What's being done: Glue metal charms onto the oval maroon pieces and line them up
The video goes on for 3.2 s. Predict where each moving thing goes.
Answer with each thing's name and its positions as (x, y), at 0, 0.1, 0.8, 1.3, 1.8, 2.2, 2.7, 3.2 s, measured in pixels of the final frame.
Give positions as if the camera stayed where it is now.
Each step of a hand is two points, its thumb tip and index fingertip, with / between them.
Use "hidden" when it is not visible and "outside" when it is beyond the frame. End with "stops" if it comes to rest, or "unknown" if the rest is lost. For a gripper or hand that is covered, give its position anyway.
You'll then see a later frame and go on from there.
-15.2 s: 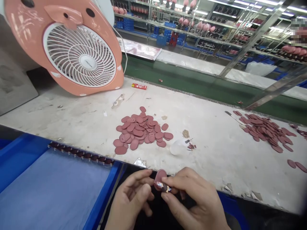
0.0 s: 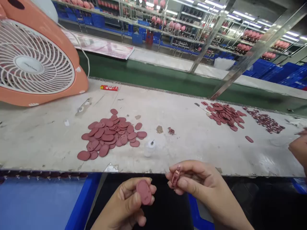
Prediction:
oval maroon piece: (144, 192) (145, 198) (141, 202) (141, 198) (142, 198) (141, 198) (138, 197) (136, 194)
small painted figure charm: (176, 178) (169, 188) (148, 198) (146, 196) (146, 195) (144, 196) (140, 197) (140, 195)
left hand: (144, 193)/(148, 184) (143, 198)/(150, 187) (142, 200)/(148, 200) (142, 193)/(148, 198) (142, 193)/(149, 199) (140, 193)/(147, 199) (139, 192)/(146, 197) (137, 190)/(142, 196)
right hand: (176, 183)/(172, 173) (170, 197)/(167, 184) (151, 206)/(141, 201) (150, 201)/(139, 195) (151, 201)/(139, 201) (151, 199)/(136, 204) (147, 199)/(140, 208) (148, 195)/(140, 203)

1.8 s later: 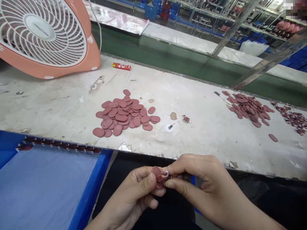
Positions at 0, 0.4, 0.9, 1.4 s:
oval maroon piece: (158, 178) (156, 178) (153, 176) (152, 173)
small painted figure charm: (164, 176) (162, 177) (158, 177) (156, 175)
left hand: (158, 173)/(164, 180) (157, 173)/(161, 180) (155, 172)/(161, 178) (154, 170)/(157, 176)
right hand: (168, 182)/(159, 181) (168, 180)/(155, 183) (164, 180)/(158, 187) (165, 176)/(157, 182)

